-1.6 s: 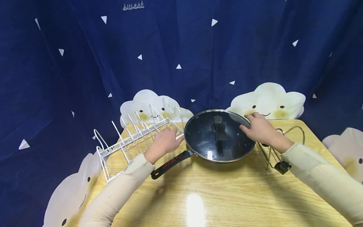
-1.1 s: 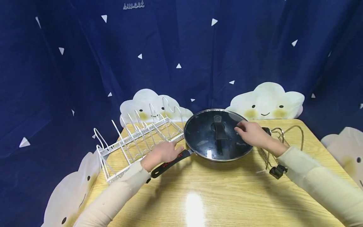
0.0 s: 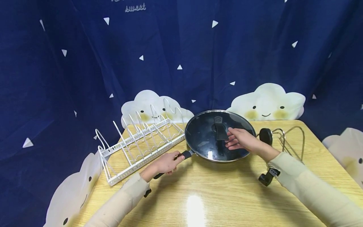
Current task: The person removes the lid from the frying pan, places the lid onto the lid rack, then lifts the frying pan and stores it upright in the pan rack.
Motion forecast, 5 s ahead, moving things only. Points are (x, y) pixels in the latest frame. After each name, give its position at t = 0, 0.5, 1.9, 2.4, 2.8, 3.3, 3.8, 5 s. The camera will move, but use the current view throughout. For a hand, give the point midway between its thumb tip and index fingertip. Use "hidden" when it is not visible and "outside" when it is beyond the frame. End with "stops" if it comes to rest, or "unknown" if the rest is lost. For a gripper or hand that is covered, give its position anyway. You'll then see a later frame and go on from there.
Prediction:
glass lid with black handle: (220, 132) (220, 132) (220, 132) (220, 132) (220, 132) (219, 132) (220, 128) (231, 111)
left hand: (184, 159) (183, 161) (183, 161) (183, 162) (184, 162) (183, 162) (183, 162) (188, 143)
right hand: (229, 132) (225, 130) (219, 126) (216, 126) (217, 127) (217, 128) (218, 126) (229, 113)

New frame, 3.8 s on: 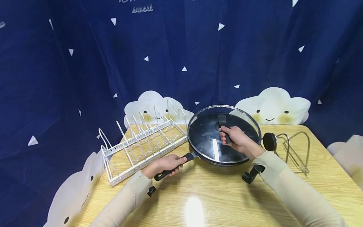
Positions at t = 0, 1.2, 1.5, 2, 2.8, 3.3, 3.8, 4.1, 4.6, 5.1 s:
glass lid with black handle: (224, 131) (236, 115) (247, 111) (272, 104) (297, 104) (308, 102) (316, 103) (321, 105) (327, 108) (328, 112)
left hand: (186, 164) (191, 146) (199, 136) (222, 133) (243, 141) (256, 142) (268, 144) (270, 140) (276, 139) (276, 139)
right hand: (221, 129) (233, 116) (243, 113) (264, 109) (285, 111) (297, 111) (304, 112) (309, 115) (314, 118) (315, 123)

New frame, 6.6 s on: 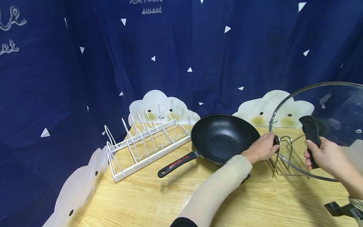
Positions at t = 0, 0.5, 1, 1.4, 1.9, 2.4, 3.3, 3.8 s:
glass lid with black handle: (322, 130) (319, 133) (317, 135) (315, 138) (313, 138) (310, 137) (307, 135) (307, 135)
right hand: (306, 144) (303, 146) (299, 148) (298, 152) (297, 152) (291, 149) (287, 146) (286, 146)

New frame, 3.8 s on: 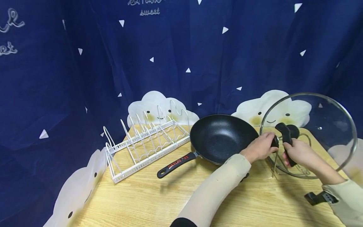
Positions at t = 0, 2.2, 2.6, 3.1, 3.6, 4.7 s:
left hand: (278, 141) (277, 140) (270, 140) (253, 139) (227, 144) (186, 152)

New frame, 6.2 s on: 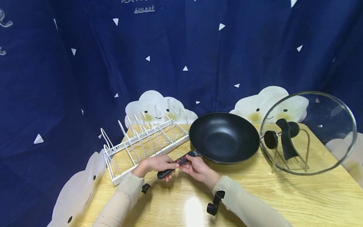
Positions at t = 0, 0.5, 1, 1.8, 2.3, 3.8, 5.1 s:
left hand: (177, 170) (182, 172) (187, 174) (194, 175) (199, 178) (220, 183) (233, 183)
right hand: (185, 157) (188, 157) (192, 158) (197, 158) (201, 159) (213, 162) (219, 163)

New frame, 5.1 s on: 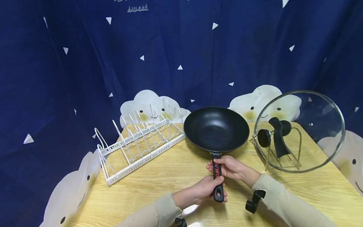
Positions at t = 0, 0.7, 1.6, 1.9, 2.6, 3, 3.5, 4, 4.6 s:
black frying pan: (216, 131) (216, 131) (216, 131) (216, 131) (216, 131) (217, 130) (217, 127) (219, 122) (222, 112)
left hand: (227, 181) (230, 181) (234, 183) (234, 183) (233, 180) (234, 182) (239, 183) (239, 181) (239, 179)
right hand: (213, 161) (215, 159) (216, 158) (217, 158) (218, 159) (218, 159) (219, 160) (220, 158) (220, 155)

